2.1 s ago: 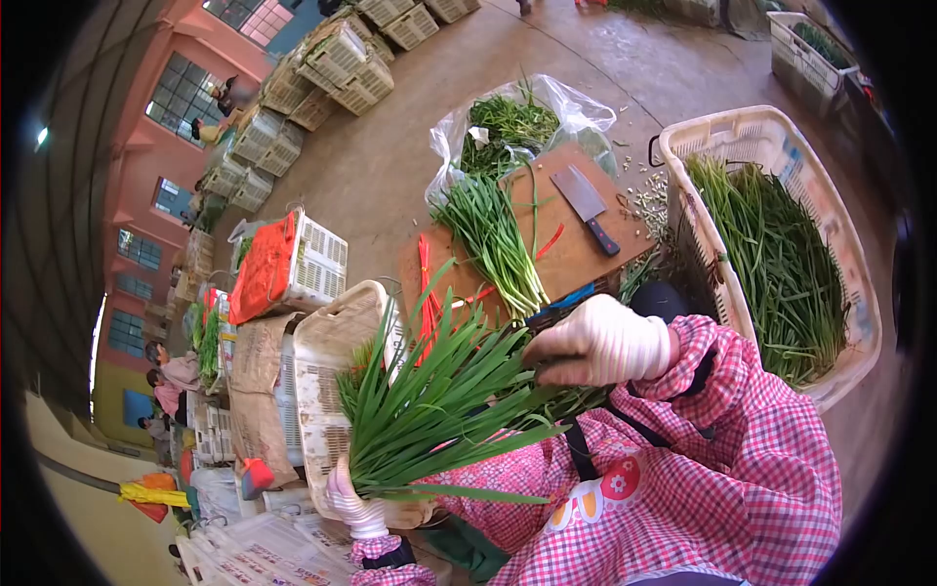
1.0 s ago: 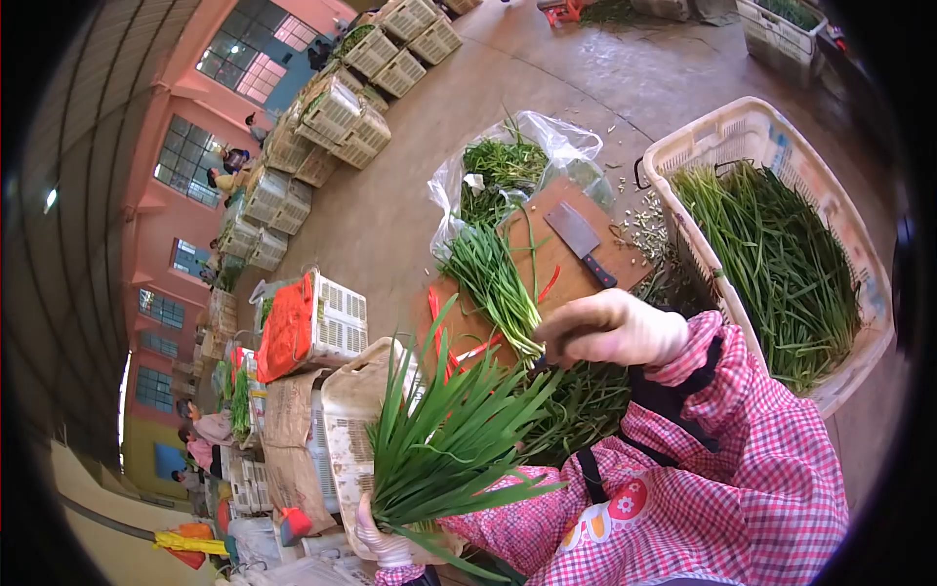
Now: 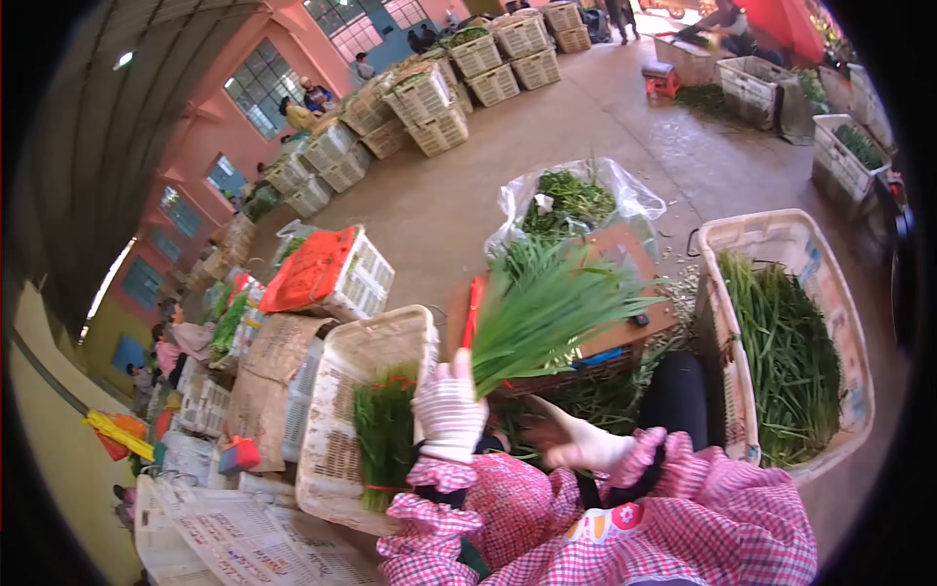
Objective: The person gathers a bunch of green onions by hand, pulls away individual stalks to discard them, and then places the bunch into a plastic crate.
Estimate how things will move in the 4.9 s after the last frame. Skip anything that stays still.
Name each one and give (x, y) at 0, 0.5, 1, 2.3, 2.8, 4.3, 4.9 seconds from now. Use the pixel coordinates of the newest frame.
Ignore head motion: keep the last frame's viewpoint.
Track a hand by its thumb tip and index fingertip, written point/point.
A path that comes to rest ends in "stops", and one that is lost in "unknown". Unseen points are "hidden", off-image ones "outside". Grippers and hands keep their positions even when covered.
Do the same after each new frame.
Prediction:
bunch of trimmed green onions: (534, 319) (671, 317) (512, 239) (540, 314) (529, 321) (548, 294) (539, 296)
left hand: (472, 391)/(461, 356) (582, 412)/(571, 369) (492, 310)/(461, 281) (550, 318)/(520, 310) (550, 319)/(530, 314) (592, 301)/(579, 278) (743, 354)/(754, 344)
right hand: (548, 455)/(532, 400) (620, 337)/(609, 334) (453, 280)/(454, 269) (537, 292)/(551, 282) (600, 320)/(601, 311) (682, 388)/(671, 375) (784, 301)/(801, 295)

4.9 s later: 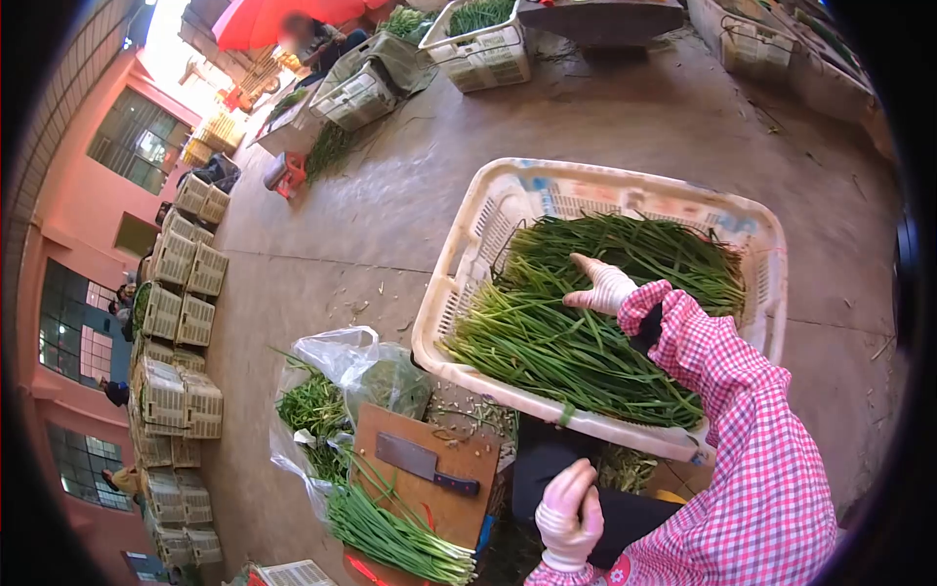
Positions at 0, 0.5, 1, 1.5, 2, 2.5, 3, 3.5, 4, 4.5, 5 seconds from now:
bunch of green onions with a white flower: (549, 359) (549, 359) (523, 371) (506, 366) (538, 364) (539, 364) (561, 371) (541, 382) (646, 345) (699, 311) (764, 306)
left hand: (589, 486)/(590, 470) (587, 484)/(582, 463) (586, 483)/(584, 462) (599, 491)/(600, 470) (488, 453)/(459, 425) (516, 377)/(462, 361) (527, 373)/(501, 340) (516, 367)/(506, 355) (487, 364)/(481, 361) (506, 386)/(477, 358) (723, 475)/(728, 414)
right hand: (568, 305)/(574, 259) (487, 320)/(493, 278) (469, 358)/(472, 315) (473, 355)/(470, 324) (506, 337)/(496, 299) (558, 377)/(536, 331) (557, 392)/(532, 346) (528, 390)/(508, 345) (680, 303)/(684, 258) (754, 238)/(748, 193) (844, 313)/(870, 247)

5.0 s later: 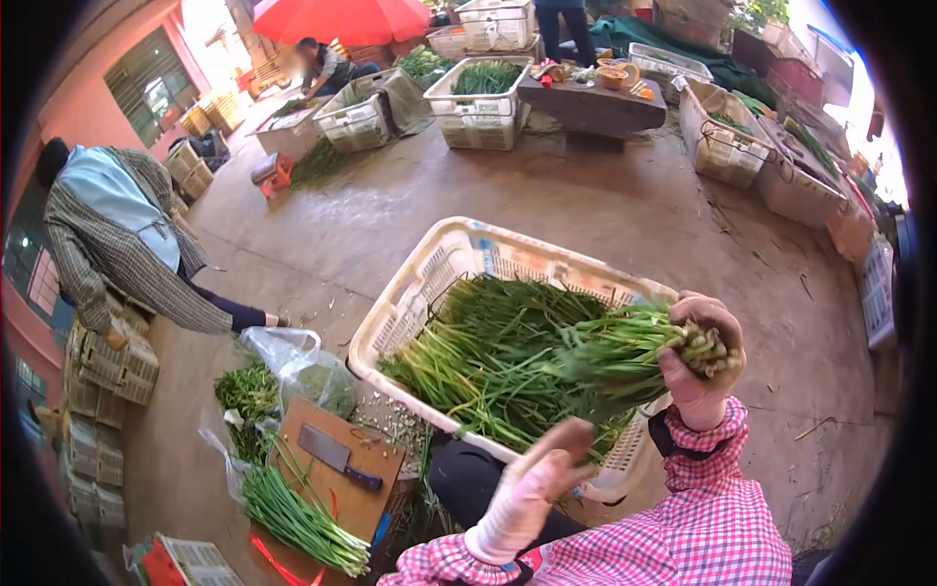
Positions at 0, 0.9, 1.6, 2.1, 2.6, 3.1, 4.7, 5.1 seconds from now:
bunch of green onions with a white flower: (630, 359) (476, 510) (506, 513) (495, 508) (334, 505) (276, 558) outside outside
left hand: (551, 452)/(570, 421) (441, 539)/(475, 528) (468, 543)/(483, 533) (481, 547)/(496, 529) (393, 567)/(370, 543) outside/(305, 582) outside outside
right hand: (662, 352)/(695, 308) outside (578, 531)/(563, 507) (527, 505)/(512, 502) (377, 578)/(356, 545) outside outside outside

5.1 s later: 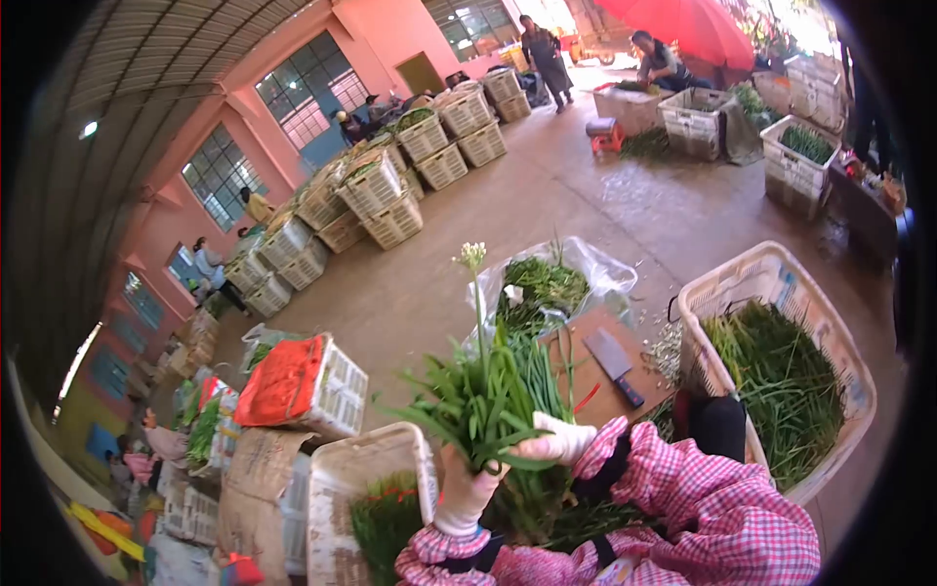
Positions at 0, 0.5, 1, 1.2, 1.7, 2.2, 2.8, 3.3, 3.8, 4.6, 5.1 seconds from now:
bunch of green onions with a white flower: (490, 425) (510, 504) (446, 550) (420, 542) (462, 549) (420, 545) (445, 532) (393, 539) (415, 543) (413, 546) (421, 535)
single green onion stalk: hidden hidden hidden hidden hidden hidden (495, 547) (578, 534) hidden hidden hidden
left hand: (511, 454)/(499, 435) (525, 495)/(537, 449) (316, 531)/(328, 512) (296, 545)/(306, 535) (349, 551)/(358, 531) (311, 561)/(323, 561) (337, 553)/(352, 563) (289, 561)/(302, 548) (296, 554)/(298, 550) (291, 562)/(283, 540) (304, 546)/(321, 541)
right hand: (521, 455)/(493, 446) (515, 511)/(478, 493) (569, 511)/(569, 516) (624, 499)/(624, 494) (540, 544)/(533, 535) (663, 511)/(658, 494) (519, 536)/(506, 531) (636, 533)/(632, 523) (529, 538)/(512, 525) (529, 509)/(532, 517) (555, 554)/(526, 501)

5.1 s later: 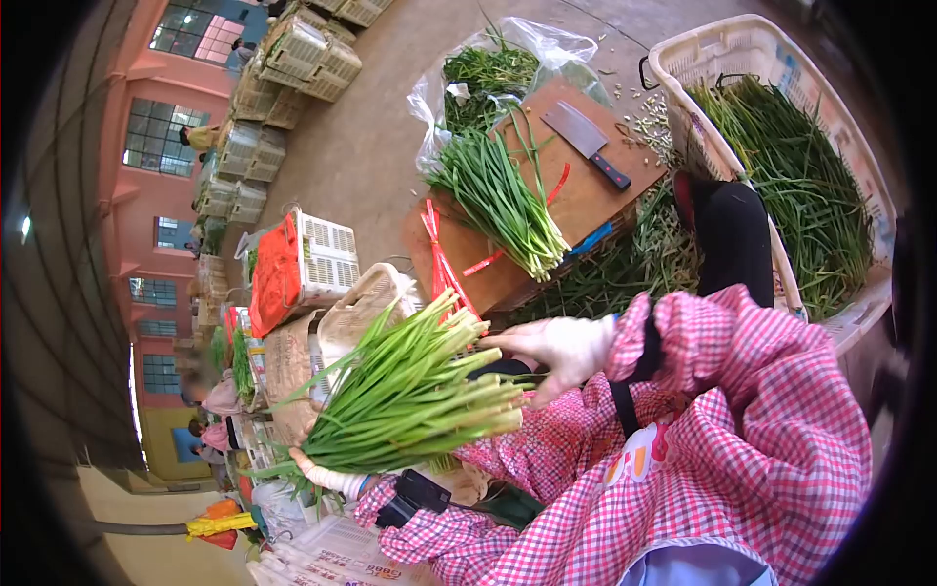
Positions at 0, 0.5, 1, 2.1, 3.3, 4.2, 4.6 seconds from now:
bunch of green onions with a white flower: (398, 396) (392, 393) (383, 390) (351, 417) (396, 389) (399, 386) (399, 369)
single green onion stalk: hidden hidden hidden hidden hidden (468, 434) (601, 382)
left hand: (290, 448)/(300, 437) (303, 450)/(314, 434) (303, 458)/(315, 444) (294, 484)/(293, 451) (309, 454)/(314, 443) (300, 435)/(305, 419) (307, 440)/(312, 419)
right hand: (533, 405)/(482, 338) (611, 342)/(617, 356) (503, 334)/(494, 323) (491, 340)/(483, 344) (596, 375)/(572, 357) (522, 434)/(523, 432) (661, 353)/(653, 334)

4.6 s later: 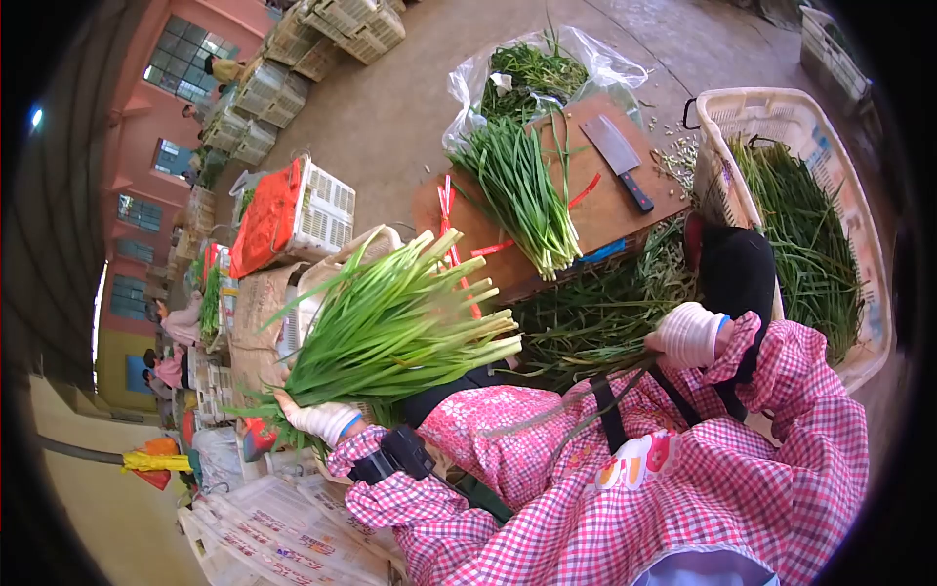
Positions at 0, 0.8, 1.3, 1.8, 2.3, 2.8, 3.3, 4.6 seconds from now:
bunch of green onions with a white flower: (388, 334) (402, 324) (390, 333) (392, 348) (391, 350) (385, 346) (381, 339) (416, 324)
single green onion stalk: hidden hidden hidden hidden (453, 387) (585, 299) hidden hidden
left hand: (274, 389)/(283, 368) (293, 382)/(305, 364) (284, 384)/(294, 366) (287, 395)/(296, 376) (286, 392)/(298, 371) (278, 390)/(295, 366) (270, 400)/(290, 377) (296, 346)/(305, 333)
right hand: (657, 371)/(651, 352) (542, 335)/(499, 351) (615, 367)/(619, 375) (530, 367)/(513, 340) (535, 355)/(517, 362) (703, 227)/(683, 236) (542, 370)/(528, 360) (605, 393)/(611, 382)

